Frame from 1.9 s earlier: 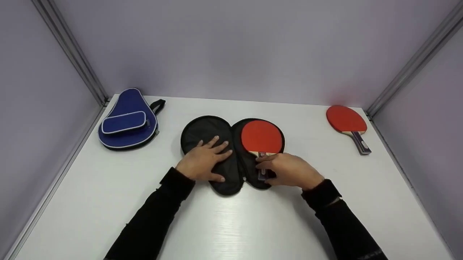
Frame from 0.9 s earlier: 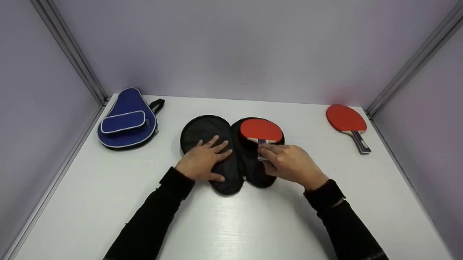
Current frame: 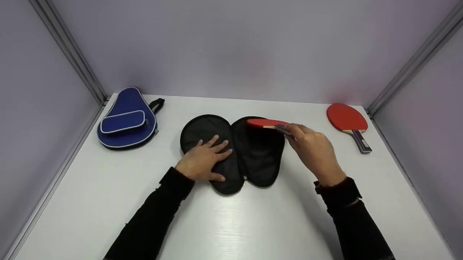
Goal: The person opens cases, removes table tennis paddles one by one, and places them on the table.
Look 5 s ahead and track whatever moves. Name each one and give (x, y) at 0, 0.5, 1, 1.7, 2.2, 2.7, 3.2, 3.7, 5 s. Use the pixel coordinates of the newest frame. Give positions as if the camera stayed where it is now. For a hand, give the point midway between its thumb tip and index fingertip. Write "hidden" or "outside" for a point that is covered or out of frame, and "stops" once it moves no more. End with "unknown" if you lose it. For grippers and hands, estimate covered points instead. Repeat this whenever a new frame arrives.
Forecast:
red table tennis paddle: (270, 125) (278, 120) (296, 111) (312, 113) (313, 115) (311, 114) (309, 115) (310, 119) (312, 120)
right hand: (286, 133) (299, 126) (319, 120) (332, 121) (328, 125) (320, 129) (313, 135) (314, 142) (280, 155)

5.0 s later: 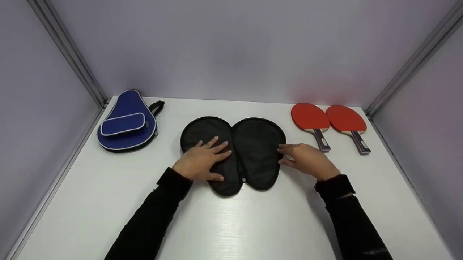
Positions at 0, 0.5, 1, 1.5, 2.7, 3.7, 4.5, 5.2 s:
black paddle case: (233, 155) (232, 155) (231, 156) (233, 156) (237, 166) (252, 171) (282, 171) (305, 173)
left hand: (228, 164) (209, 132) (187, 126) (193, 115) (229, 143) (240, 159) (258, 176) (237, 152)
right hand: (280, 156) (278, 162) (276, 164) (275, 165) (264, 173) (253, 178) (275, 167) (302, 163)

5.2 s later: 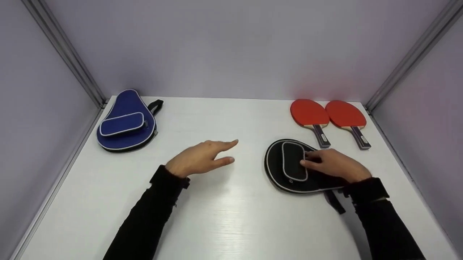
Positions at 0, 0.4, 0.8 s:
black paddle case: (305, 169) (319, 169) (319, 169)
left hand: (236, 150) (202, 127) (159, 118)
right hand: (302, 159) (314, 161) (314, 162)

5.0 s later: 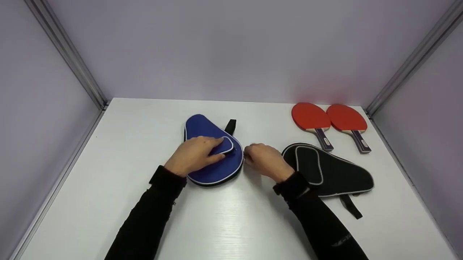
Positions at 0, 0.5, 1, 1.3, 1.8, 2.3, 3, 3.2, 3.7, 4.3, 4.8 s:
blue paddle case: (211, 150) (207, 148) (205, 146) (207, 147) (217, 155) (217, 155) (216, 152) (215, 151) (214, 148) (213, 142) (219, 143)
left hand: (225, 146) (223, 146) (222, 142) (224, 144) (229, 150) (215, 158) (215, 156) (215, 155) (216, 151) (218, 146) (221, 149)
right hand: (249, 158) (247, 162) (240, 171) (247, 162) (263, 153) (263, 153) (261, 154) (260, 155) (258, 156) (246, 163) (258, 154)

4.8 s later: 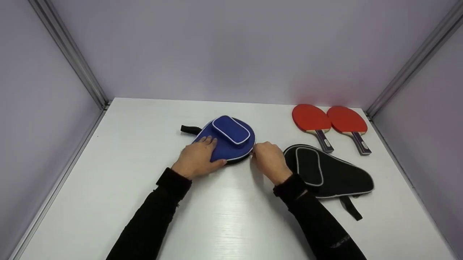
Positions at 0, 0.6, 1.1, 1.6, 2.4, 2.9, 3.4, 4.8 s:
blue paddle case: (219, 144) (238, 158) (238, 159) (234, 154) (226, 146) (221, 142) (215, 140) (204, 155)
left hand: (221, 149) (236, 171) (238, 178) (237, 172) (230, 163) (227, 159) (223, 155) (223, 161)
right hand: (259, 154) (274, 146) (274, 146) (268, 150) (255, 157) (253, 161) (250, 172) (259, 157)

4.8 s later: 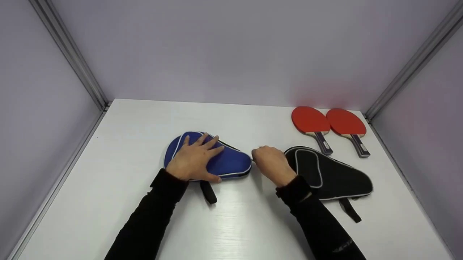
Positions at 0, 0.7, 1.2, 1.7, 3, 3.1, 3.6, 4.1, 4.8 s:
blue paddle case: (204, 157) (202, 150) (202, 148) (204, 150) (218, 161) (219, 161) (218, 158) (217, 156) (216, 145)
right hand: (258, 159) (257, 161) (246, 167) (244, 169) (263, 154) (262, 155) (259, 154) (255, 157) (249, 164)

